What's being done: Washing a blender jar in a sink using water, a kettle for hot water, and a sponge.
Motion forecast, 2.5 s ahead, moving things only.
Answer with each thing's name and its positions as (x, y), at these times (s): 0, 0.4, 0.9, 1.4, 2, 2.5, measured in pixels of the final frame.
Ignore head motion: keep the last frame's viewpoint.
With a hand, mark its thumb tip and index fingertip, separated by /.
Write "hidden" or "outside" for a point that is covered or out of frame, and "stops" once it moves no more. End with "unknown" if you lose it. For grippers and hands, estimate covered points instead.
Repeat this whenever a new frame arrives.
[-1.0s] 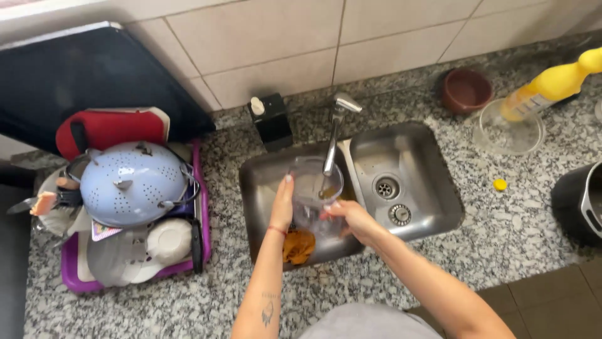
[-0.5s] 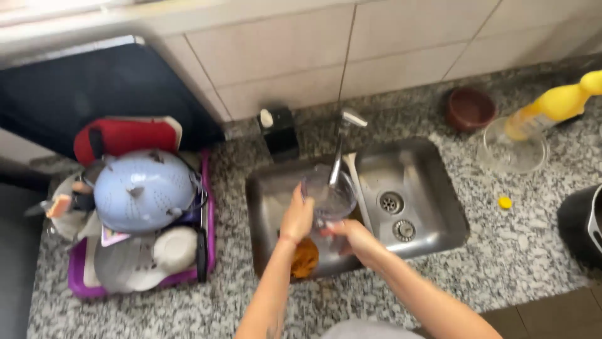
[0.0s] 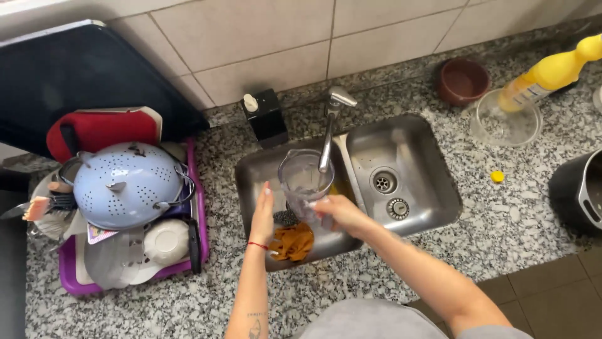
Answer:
clear plastic blender jar: (305, 184) (309, 185) (304, 182) (317, 186) (315, 187) (311, 186)
left hand: (269, 185)/(268, 180) (268, 192)/(269, 180) (293, 176)/(277, 161) (302, 176)/(294, 162) (297, 177)/(291, 165) (289, 185)/(286, 171)
right hand: (310, 205)/(318, 215) (325, 189)/(326, 210) (321, 187)/(323, 199) (334, 184)/(335, 196) (331, 184)/(331, 197) (326, 185)/(328, 201)

